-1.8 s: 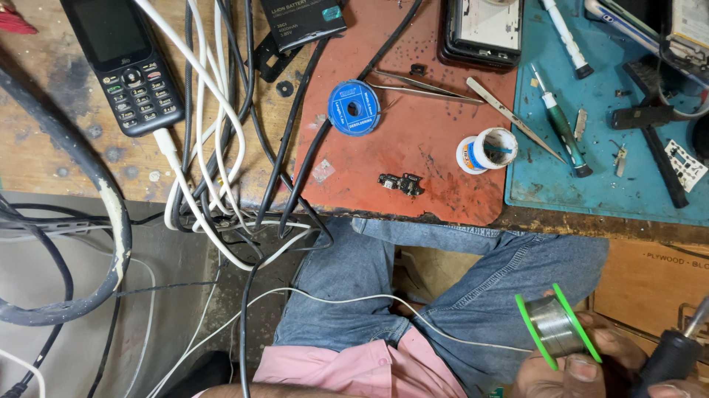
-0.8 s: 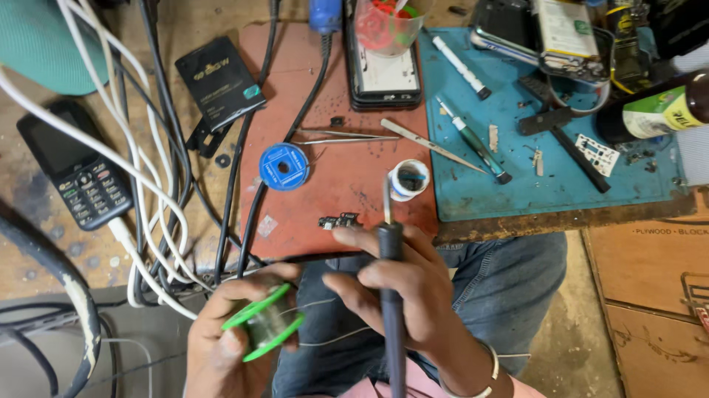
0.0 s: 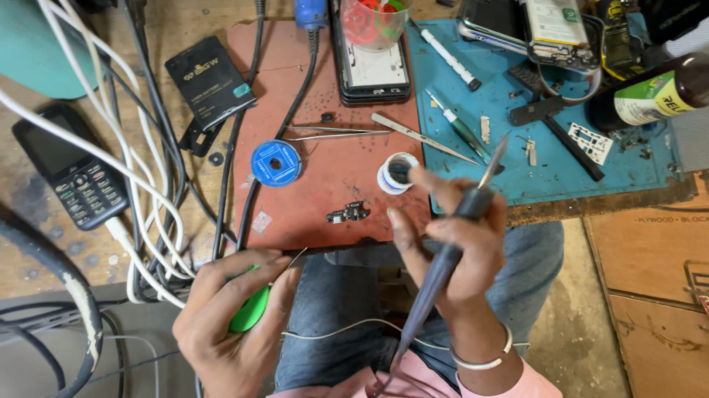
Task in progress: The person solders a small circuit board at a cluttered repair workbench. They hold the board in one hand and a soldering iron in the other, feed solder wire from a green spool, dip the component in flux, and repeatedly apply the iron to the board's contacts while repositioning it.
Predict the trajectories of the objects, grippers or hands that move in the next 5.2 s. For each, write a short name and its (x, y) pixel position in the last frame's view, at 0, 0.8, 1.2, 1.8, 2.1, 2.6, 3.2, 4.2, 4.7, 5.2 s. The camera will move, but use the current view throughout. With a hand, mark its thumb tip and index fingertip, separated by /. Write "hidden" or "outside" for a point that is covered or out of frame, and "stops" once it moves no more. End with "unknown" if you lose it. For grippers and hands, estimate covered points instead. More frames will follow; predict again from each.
green solder wire spool: (248, 305) (278, 295) (302, 290) (331, 269) (335, 268) (337, 266) (336, 265) (336, 265) (334, 265) (314, 313)
grey soldering iron: (441, 269) (401, 255) (410, 252) (508, 282) (500, 280) (497, 283) (495, 283) (489, 291) (492, 291) (450, 319)
left hand: (294, 279)/(278, 270) (309, 265)/(295, 257) (326, 261)/(313, 253) (351, 240)/(338, 232) (354, 239)/(341, 231) (355, 238)/(343, 230) (353, 234)/(341, 228) (354, 237)/(341, 235) (350, 237)/(339, 235) (360, 300)/(343, 284)
right hand: (383, 216)/(441, 223) (363, 223)/(382, 218) (362, 221)/(389, 206) (401, 237)/(425, 215) (391, 241)/(415, 219) (387, 244)/(411, 217) (391, 244)/(415, 217) (381, 248)/(407, 222) (384, 244)/(410, 221) (393, 283)/(406, 260)

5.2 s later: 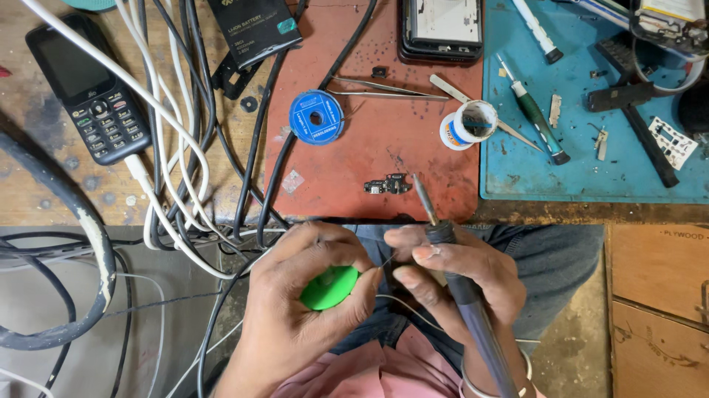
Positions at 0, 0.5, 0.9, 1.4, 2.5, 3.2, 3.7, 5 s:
green solder wire spool: (329, 287) (294, 280) (290, 268) (307, 261) (353, 223) (353, 224) (353, 224) (335, 290)
grey soldering iron: (474, 315) (435, 262) (427, 250) (436, 259) (560, 254) (559, 258) (559, 260) (502, 326)
left hand: (378, 281)/(362, 261) (337, 260)/(324, 249) (329, 245)/(316, 236) (343, 240)/(336, 227) (383, 223)/(379, 210) (385, 220)/(378, 215) (384, 218)/(377, 213) (387, 291)/(380, 268)
right hand: (416, 268)/(435, 246) (381, 211)/(426, 181) (378, 197)/(404, 167) (387, 214)/(413, 180) (446, 223)/(461, 197) (441, 228)/(458, 197) (440, 233)/(455, 199) (436, 280)/(459, 264)

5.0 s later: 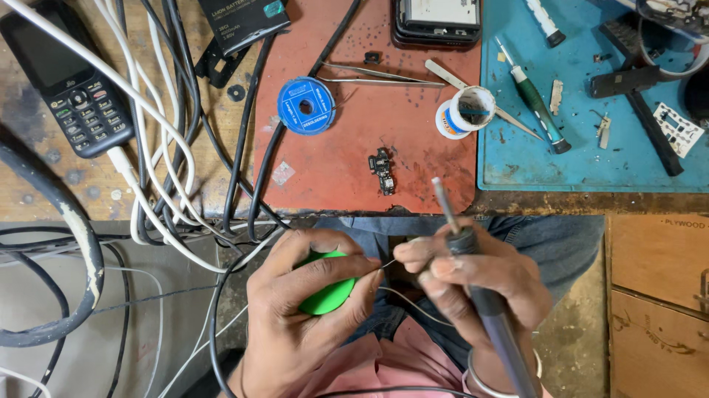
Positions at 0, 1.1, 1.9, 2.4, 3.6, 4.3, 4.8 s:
green solder wire spool: (325, 283) (322, 235) (323, 233) (322, 233) (304, 238) (295, 250) (321, 232)
grey soldering iron: (495, 318) (539, 277) (533, 276) (532, 276) (470, 273) (436, 239) (559, 238)
left hand: (379, 283)/(371, 260) (362, 216)/(353, 202) (361, 216)/(354, 201) (361, 217)/(354, 202) (349, 218)/(338, 201) (335, 229)/(325, 215) (356, 209)/(353, 194)
right hand: (429, 272)/(452, 255) (444, 217)/(459, 208) (432, 221)/(454, 203) (437, 218)/(457, 202) (406, 220)/(447, 183) (393, 187)/(410, 166) (458, 212)/(474, 196)

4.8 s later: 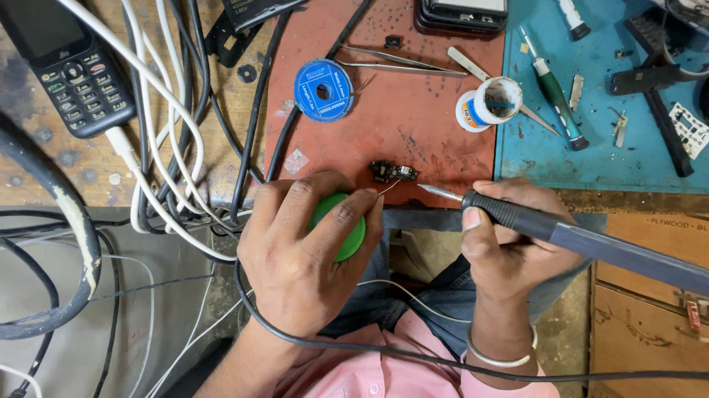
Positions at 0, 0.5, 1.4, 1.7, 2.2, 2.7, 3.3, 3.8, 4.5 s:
green solder wire spool: (336, 227) (350, 216) (351, 214) (347, 213) (352, 212) (352, 211) (353, 210) (354, 209) (356, 226)
grey soldering iron: (576, 239) (563, 243) (560, 246) (562, 245) (558, 245) stops
left hand: (371, 204)/(370, 189) (386, 199)/(381, 185) (390, 198)/(381, 184) (386, 198)/(380, 181) (389, 195)/(381, 182) (389, 195)/(380, 182) (389, 195)/(382, 178) (389, 192)/(383, 178) (385, 212)/(385, 197)
right hand: (474, 209)/(489, 193) (461, 203)/(480, 186) (450, 209)/(474, 189) (458, 206)/(477, 184) (453, 206)/(474, 185) (450, 205)/(475, 182) stops

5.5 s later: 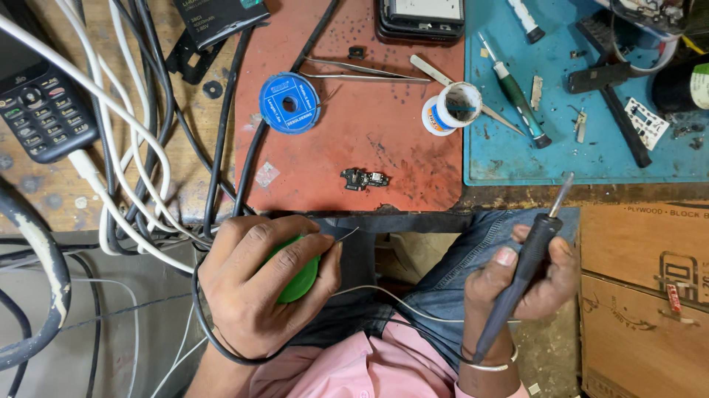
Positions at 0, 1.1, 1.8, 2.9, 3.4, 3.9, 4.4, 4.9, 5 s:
green solder wire spool: (291, 270) (315, 234) (323, 234) (330, 218) (329, 224) (332, 232) (340, 224) (345, 222) (346, 222)
grey soldering iron: (523, 276) (559, 227) (527, 249) hidden outside (529, 246) (545, 223) (544, 228) (543, 229)
small black circuit board: (364, 179) (364, 179) (364, 179) (364, 179) (364, 179) (364, 179) (368, 166) stops
left hand: (331, 246)/(322, 233) (347, 209)/(340, 195) (351, 210)/(344, 196) (352, 203)/(343, 191) (353, 201)/(345, 190) (358, 206)/(354, 194) (362, 200)/(358, 185) stops
right hand: (506, 242)/(555, 235) (459, 201)/(469, 182) (473, 192)/(497, 151) unknown

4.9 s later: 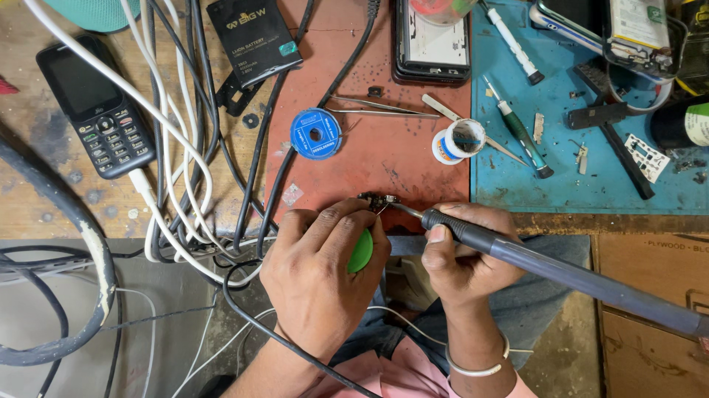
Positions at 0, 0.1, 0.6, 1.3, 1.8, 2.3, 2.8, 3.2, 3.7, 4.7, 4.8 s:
green solder wire spool: (357, 250) (357, 250) (358, 249) (357, 250) (358, 250) (357, 253) (343, 265) (355, 253) (356, 253) (345, 258) (344, 266)
grey soldering iron: (543, 263) (541, 264) (538, 268) (537, 271) (537, 271) (544, 273) (537, 274) (535, 273) (538, 275) (556, 284) (563, 282)
left hand: (372, 226)/(370, 215) (374, 226)/(369, 215) (376, 228)/(371, 217) (376, 229)/(371, 216) (376, 230)/(371, 217) (375, 234)/(371, 216) (362, 233)/(358, 221) (372, 229)/(370, 215) (373, 232)/(370, 216) (366, 238)/(362, 225) (366, 247)/(361, 233)
right hand: (439, 227)/(455, 208) (437, 227)/(453, 208) (432, 226)/(448, 207) (432, 230)/(452, 208) (434, 229)/(453, 210) (447, 230)/(466, 212) (435, 229)/(454, 211) (435, 231)/(454, 209) (436, 228)/(452, 210) (459, 235)/(474, 218) (471, 230)/(486, 213)

